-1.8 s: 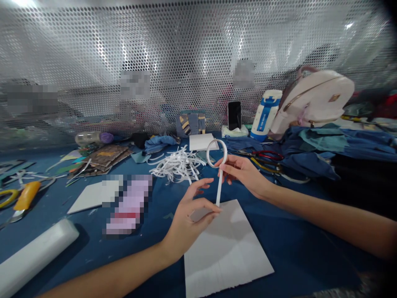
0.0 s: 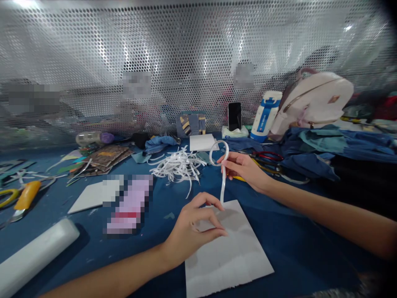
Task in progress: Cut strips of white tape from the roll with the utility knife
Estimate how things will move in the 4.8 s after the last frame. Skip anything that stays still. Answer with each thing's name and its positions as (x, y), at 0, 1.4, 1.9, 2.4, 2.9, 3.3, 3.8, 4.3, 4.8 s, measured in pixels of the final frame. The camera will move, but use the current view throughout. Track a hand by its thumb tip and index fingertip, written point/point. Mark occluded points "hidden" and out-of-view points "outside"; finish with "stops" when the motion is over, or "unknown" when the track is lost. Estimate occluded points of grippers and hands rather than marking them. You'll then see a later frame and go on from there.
white tape roll: (219, 153) (219, 189) (218, 195) (218, 196) (218, 195) (218, 197) (220, 196) (222, 200) (220, 202)
left hand: (230, 232)/(223, 234) outside/(244, 274) outside/(251, 285) outside/(253, 284) outside/(254, 276) outside/(254, 276) outside/(249, 281) outside/(249, 282) outside/(246, 284)
right hand: (220, 162)/(218, 164) (230, 218)/(227, 208) (231, 224)/(228, 214) (231, 225)/(228, 215) (230, 224)/(228, 215) (231, 223)/(229, 215) (236, 229)/(232, 217) (239, 230)/(234, 219) (236, 234)/(230, 220)

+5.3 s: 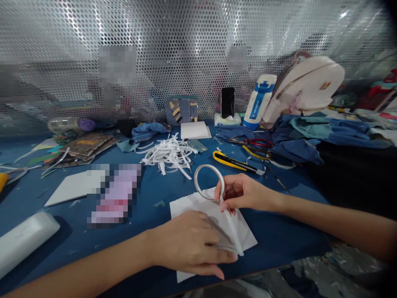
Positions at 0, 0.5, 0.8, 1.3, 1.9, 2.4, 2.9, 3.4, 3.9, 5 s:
white tape roll: (209, 182) (209, 180) (209, 181) (207, 182) (205, 184) (204, 186) (203, 190) (203, 192) (203, 196) (208, 175)
left hand: (233, 286)/(235, 259) (232, 289)/(237, 259) (235, 292)/(244, 257) (234, 285)/(240, 253) (229, 279)/(240, 255) (229, 279)/(240, 254) (229, 277)/(240, 254) (229, 278)/(240, 255) (222, 239)/(225, 220) (229, 269)/(239, 249)
right hand: (222, 212)/(217, 200) (220, 210)/(217, 198) (220, 209)/(216, 197) (219, 214)/(215, 201) (216, 209)/(217, 202) (217, 213)/(216, 204) (216, 213)/(216, 206) (216, 213)/(218, 209) (217, 210)/(219, 210) (210, 194)/(211, 192)

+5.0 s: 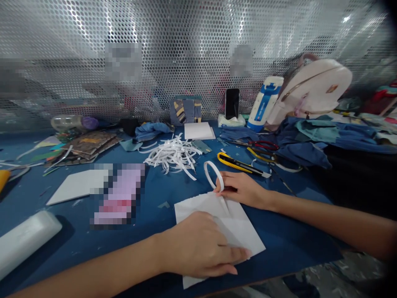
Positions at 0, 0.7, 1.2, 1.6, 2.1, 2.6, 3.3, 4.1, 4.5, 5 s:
yellow and black utility knife: (243, 165) (243, 165) (243, 165) (243, 165) (243, 165) (243, 165) (243, 165) (238, 163) (247, 150) (243, 151)
left hand: (237, 275)/(246, 254) (236, 274)/(246, 254) (222, 236)/(231, 221) (215, 214)/(221, 201) (216, 211)/(223, 202) (217, 204)/(217, 200) (214, 198)/(219, 193) (218, 210)/(230, 181) (217, 211)/(232, 181) (217, 212)/(228, 178)
right hand: (216, 195)/(216, 194) (215, 195)/(215, 194) (215, 195)/(215, 195) (215, 191)/(217, 189) (212, 189)/(215, 187) (213, 188)/(214, 187) (218, 184)/(218, 180) (228, 168)/(233, 161) (243, 146)/(243, 147) (235, 154)/(235, 153)

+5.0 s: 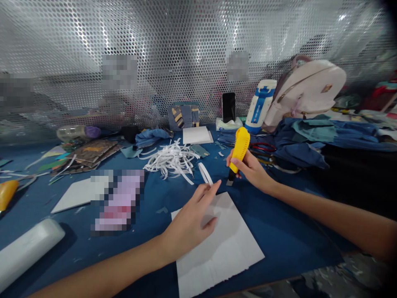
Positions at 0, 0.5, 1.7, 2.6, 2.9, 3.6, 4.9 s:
yellow and black utility knife: (238, 155) (233, 155) (241, 172) (246, 173) (248, 171) (249, 178) (256, 195)
left hand: (214, 217)/(223, 182) (214, 217)/(222, 181) (213, 216)/(219, 177) (216, 218)/(216, 177) (216, 217)/(215, 176) (216, 217)/(209, 172) (215, 215)/(211, 171)
right hand: (230, 158)/(231, 157) (224, 166)/(226, 163) (225, 194)/(227, 181) (222, 189)/(229, 190) (223, 186)/(227, 187) (222, 189)/(221, 189) (226, 203)/(226, 201)

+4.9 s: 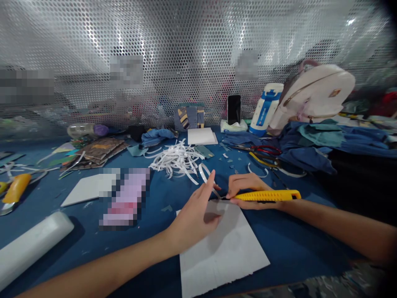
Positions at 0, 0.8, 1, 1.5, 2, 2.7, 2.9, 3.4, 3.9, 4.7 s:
yellow and black utility knife: (262, 196) (261, 194) (262, 195) (265, 196) (264, 194) (264, 195) (266, 194) (267, 193) (267, 190) (267, 168)
right hand: (231, 203)/(231, 202) (233, 204)/(233, 202) (234, 204)/(234, 202) (237, 206)/(235, 204) (234, 203)/(233, 201) (234, 204)/(233, 203) (234, 203)/(234, 202) (236, 203)/(233, 201) (237, 202)/(235, 200) (241, 173)/(241, 179)

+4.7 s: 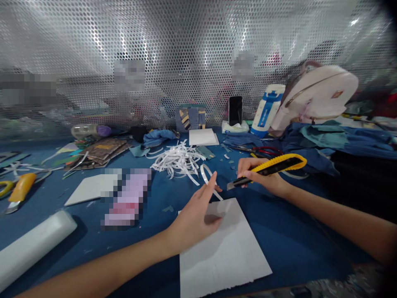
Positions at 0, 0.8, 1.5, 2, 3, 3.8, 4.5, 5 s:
white tape roll: (208, 177) (204, 190) (203, 198) (210, 194) (230, 200) (229, 173) (234, 159) (232, 160)
yellow and black utility knife: (268, 169) (249, 174) (242, 172) (236, 167) (228, 163) stops
large white cardboard sheet: (222, 248) (222, 248) (222, 248) (222, 248) (222, 248) (222, 248) (223, 249) (220, 239)
left hand: (221, 218)/(217, 172) (216, 211)/(230, 183) (217, 212)/(230, 189) (230, 224)/(234, 206) (236, 241)/(234, 232) (236, 241)/(233, 229) (243, 265)/(246, 242) (243, 288)/(253, 239)
right hand: (242, 174)/(243, 180) (232, 173)/(251, 176) (233, 172)/(235, 170) (237, 168)/(232, 164) (234, 225)/(232, 222) (229, 191)/(225, 196) (235, 171)/(231, 169) (233, 173)/(231, 170)

